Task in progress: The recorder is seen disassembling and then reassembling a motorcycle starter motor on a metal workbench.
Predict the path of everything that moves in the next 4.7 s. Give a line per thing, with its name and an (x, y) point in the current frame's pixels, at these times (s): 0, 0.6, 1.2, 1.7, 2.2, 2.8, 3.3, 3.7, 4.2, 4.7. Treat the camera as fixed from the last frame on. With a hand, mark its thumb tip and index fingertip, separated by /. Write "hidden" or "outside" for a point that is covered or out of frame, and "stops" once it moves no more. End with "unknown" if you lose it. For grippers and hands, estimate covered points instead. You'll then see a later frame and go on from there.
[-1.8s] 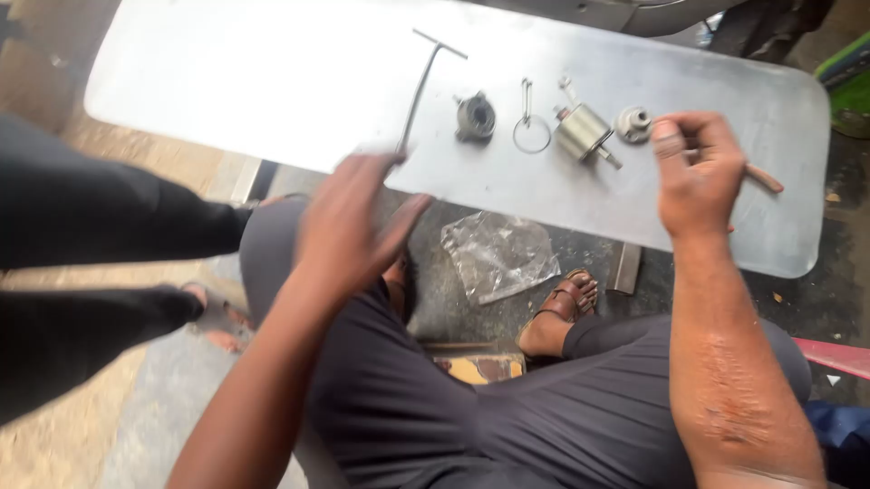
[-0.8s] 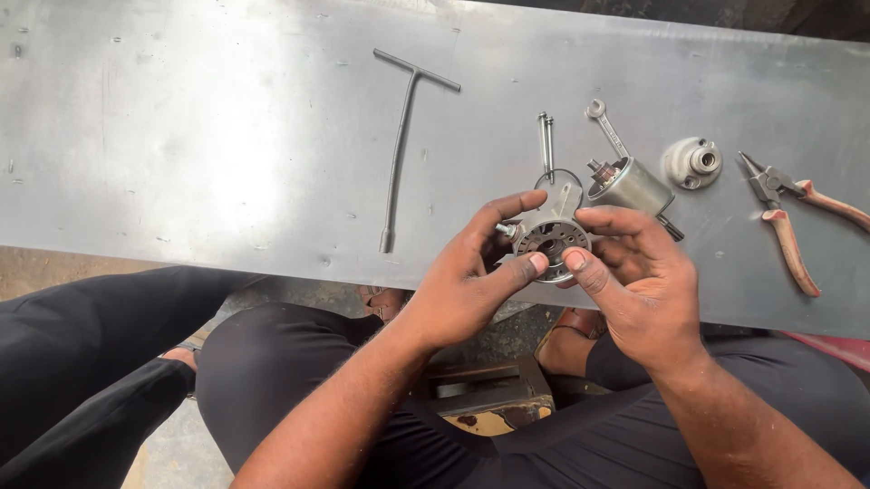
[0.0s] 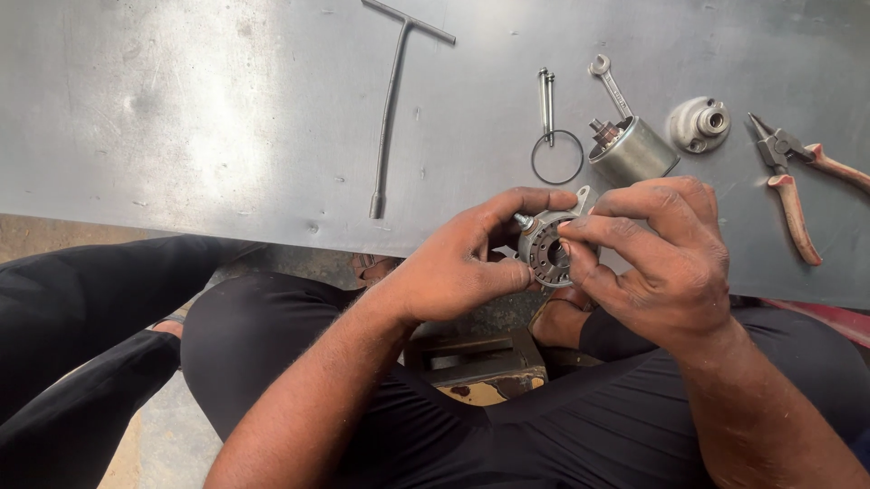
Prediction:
round aluminium motor end cap: (549, 243) (542, 244) (548, 248) (546, 254) (548, 244) (550, 233) (553, 227) (549, 221) (547, 218) (538, 225)
perforated brush holder plate: (552, 250) (545, 251) (550, 255) (547, 261) (549, 247) (555, 245) (557, 239) (559, 234) (560, 230) (551, 234)
left hand: (533, 277)/(564, 195) (541, 285)/(562, 205) (553, 280)/(565, 211) (523, 248)/(561, 213) (537, 256)/(555, 198) (549, 242)/(562, 201) (557, 245)/(565, 203) (546, 241)/(557, 190) (550, 255)/(566, 191) (544, 262)/(564, 190)
right hand: (570, 240)/(572, 228) (551, 246)/(562, 239) (562, 247)/(568, 244) (561, 248)/(567, 245) (598, 230)/(598, 201) (578, 244)/(588, 208) (575, 237)/(606, 196) (563, 240)/(581, 210) (576, 224)/(588, 215) (572, 229)/(578, 216)

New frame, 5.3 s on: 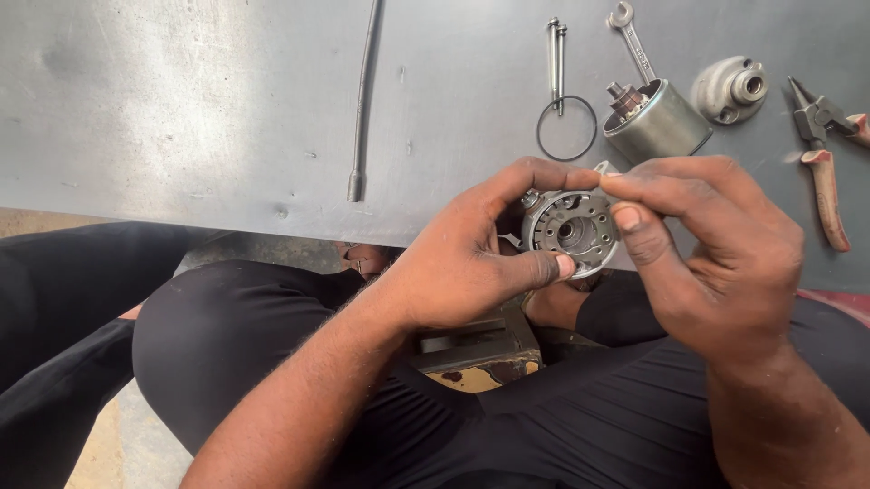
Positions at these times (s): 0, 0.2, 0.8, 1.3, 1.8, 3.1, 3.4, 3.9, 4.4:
round aluminium motor end cap: (570, 230) (569, 227) (556, 223) (560, 224) (558, 217) (551, 212) (551, 217) (568, 241) (566, 262)
perforated brush holder plate: (572, 232) (571, 230) (557, 226) (561, 228) (562, 222) (563, 218) (559, 225) (650, 269) (585, 291)
left hand: (565, 268)/(583, 173) (564, 264)/(588, 173) (565, 235)/(573, 173) (567, 239)/(580, 180) (567, 229)/(582, 178) (544, 214)/(565, 183) (539, 248)/(573, 165) (532, 239)/(551, 189) (548, 265)/(589, 216)
right hand: (605, 214)/(612, 187) (619, 242)/(619, 188) (587, 228)/(597, 193) (584, 229)/(608, 187) (587, 228)/(598, 197) (557, 221)/(584, 201) (578, 207)/(594, 188) (696, 245)/(705, 225) (590, 282)/(582, 253)

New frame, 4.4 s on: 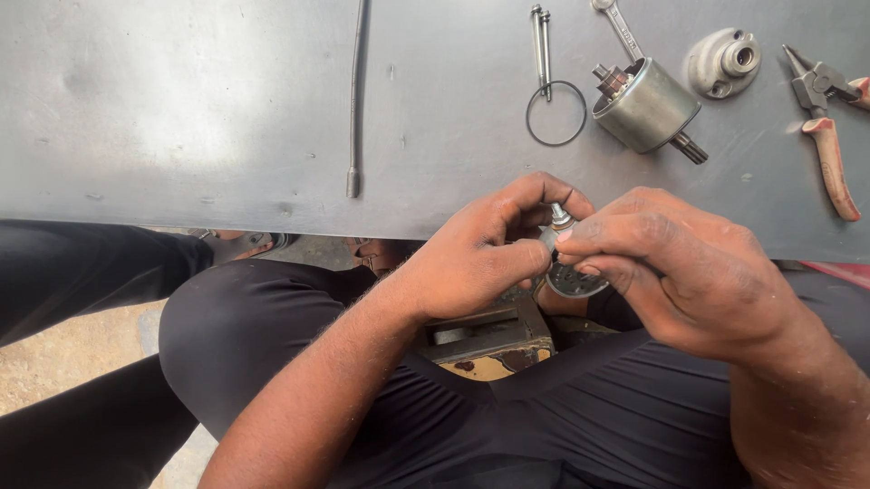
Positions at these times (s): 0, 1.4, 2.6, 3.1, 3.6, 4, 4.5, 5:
round aluminium motor end cap: (560, 251) (561, 207) (477, 147) (472, 131) (476, 100) (502, 115) (492, 124) (461, 118)
perforated brush holder plate: (576, 277) (562, 213) (479, 147) (474, 131) (478, 101) (504, 115) (494, 124) (463, 118)
cylindrical steel motor casing: (647, 106) hidden (647, 122) (621, 164) (517, 216) (515, 214) (513, 218) (518, 200)
motor armature with splined shaft: (616, 83) hidden (619, 101) (596, 148) (486, 204) (568, 212) (564, 214) (572, 199)
thin black rubber O-ring: hidden hidden hidden hidden hidden (560, 214) (568, 218) (576, 202)
left hand: (541, 255)/(580, 206) (553, 211)/(559, 172) (468, 135)/(457, 103) (464, 131)/(458, 97) (461, 97)/(439, 73) (489, 115)/(481, 76) (484, 123)/(478, 80) (444, 115)/(438, 76)
right hand: (582, 269)/(570, 240) (574, 216)/(605, 161) (604, 182)/(662, 75) (598, 214)/(638, 96) (524, 268)/(515, 178) (544, 257)/(532, 167) (541, 263)/(522, 171) (535, 256)/(543, 149)

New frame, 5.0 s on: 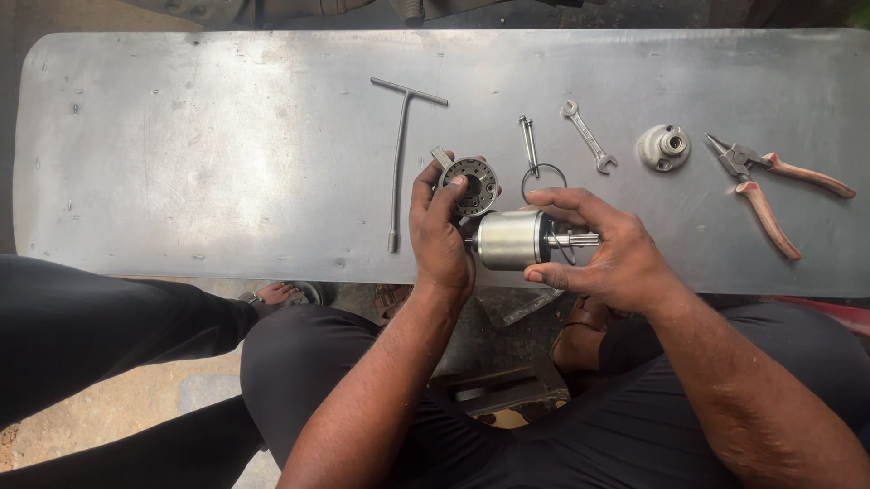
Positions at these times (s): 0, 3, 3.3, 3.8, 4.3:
round aluminium motor end cap: (468, 186) hidden hidden (521, 124) (521, 124)
perforated brush holder plate: (469, 186) hidden hidden (522, 123) (522, 123)
cylindrical steel motor casing: (514, 240) hidden hidden (663, 206) (680, 211)
motor armature with splined shaft: (557, 240) hidden hidden (616, 197) (645, 199)
thin black rubber O-ring: (559, 240) hidden hidden hidden (724, 212)
left hand: (455, 183)/(449, 158) (556, 257)/(585, 263) (564, 262)/(590, 264) (644, 219)/(623, 180) (672, 214)/(648, 188)
right hand: (532, 284)/(530, 204) (761, 321)/(808, 319) (772, 295)/(816, 293) (738, 127)/(664, 176) outside/(770, 169)

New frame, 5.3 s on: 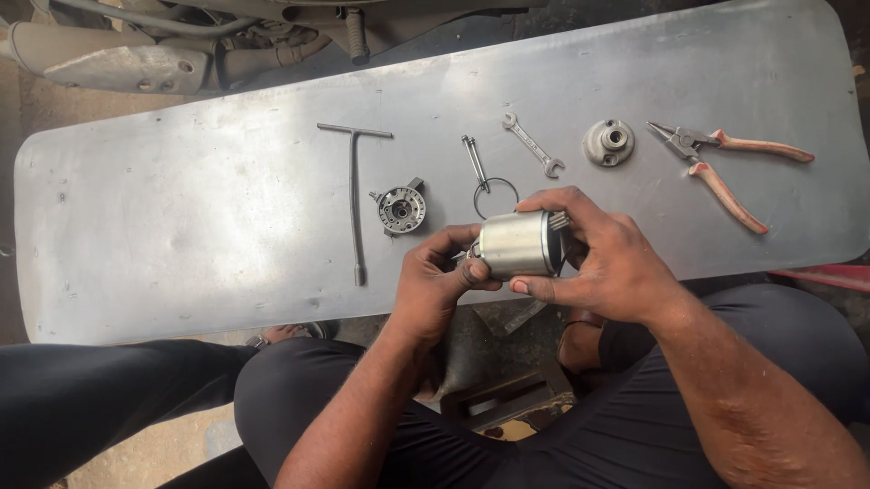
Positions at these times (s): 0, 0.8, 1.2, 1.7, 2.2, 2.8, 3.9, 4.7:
cylindrical steel motor casing: (519, 244) (575, 206) (510, 206) stops
motor armature with splined shaft: (474, 253) (409, 213) (409, 215) (413, 217) (413, 221) (417, 222) (424, 221) (433, 226)
thin black rubber O-ring: (548, 244) hidden hidden (564, 217) (546, 211) (526, 204) (525, 200) (516, 201)
left hand: (483, 260)/(487, 233) (405, 227)/(401, 204) (404, 223)/(400, 205) (410, 225)/(403, 204) (412, 229)/(404, 209) (416, 231)/(409, 209) (423, 231)/(414, 210) (432, 237)/(422, 213)
right hand: (518, 294)/(523, 211) (567, 235)/(593, 172) (544, 219)/(562, 172) (568, 187)/(537, 179) (521, 173)/(513, 160) (548, 184)/(533, 162) (530, 234)/(517, 202) (515, 232)/(513, 198)

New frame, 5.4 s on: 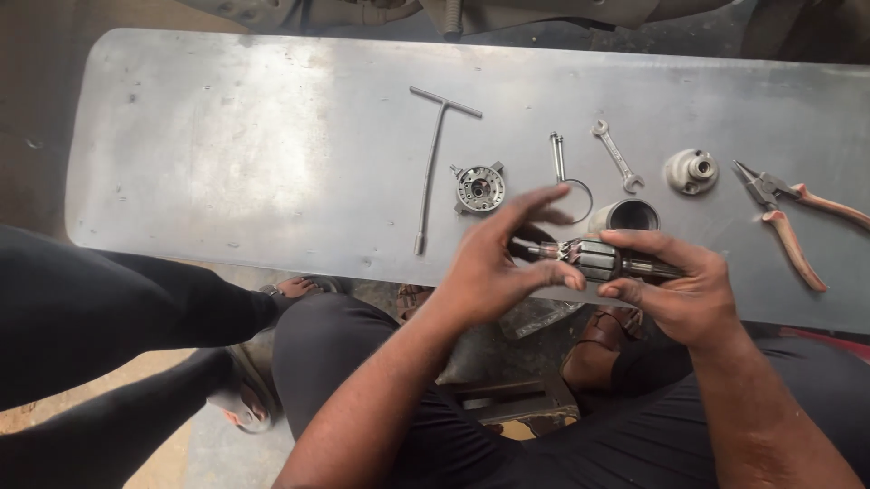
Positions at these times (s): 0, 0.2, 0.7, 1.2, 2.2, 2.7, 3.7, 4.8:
round aluminium motor end cap: (478, 189) (478, 189) (528, 217) (543, 245) (552, 252) (560, 265) (556, 273) (529, 252)
perforated brush holder plate: (478, 187) (478, 187) (528, 218) (545, 248) (555, 254) (562, 267) (555, 280) (529, 256)
motor armature with splined shaft: (594, 259) (641, 235) (607, 232) (577, 254) (588, 257) (587, 273) (573, 302) (535, 270)
left hand: (568, 273)/(556, 188) (495, 230)/(459, 131) (532, 251)/(518, 181) (544, 281)/(551, 210) (558, 288)/(565, 217) (548, 227)/(577, 233) (538, 222)/(578, 244) (493, 194)/(561, 204)
right hand: (612, 287)/(610, 236) (642, 268)/(651, 215) (617, 265)/(639, 214) (591, 283)/(602, 241) (627, 292)/(640, 248) (635, 300)/(632, 279) (560, 316)/(569, 269) (598, 255)/(649, 176)

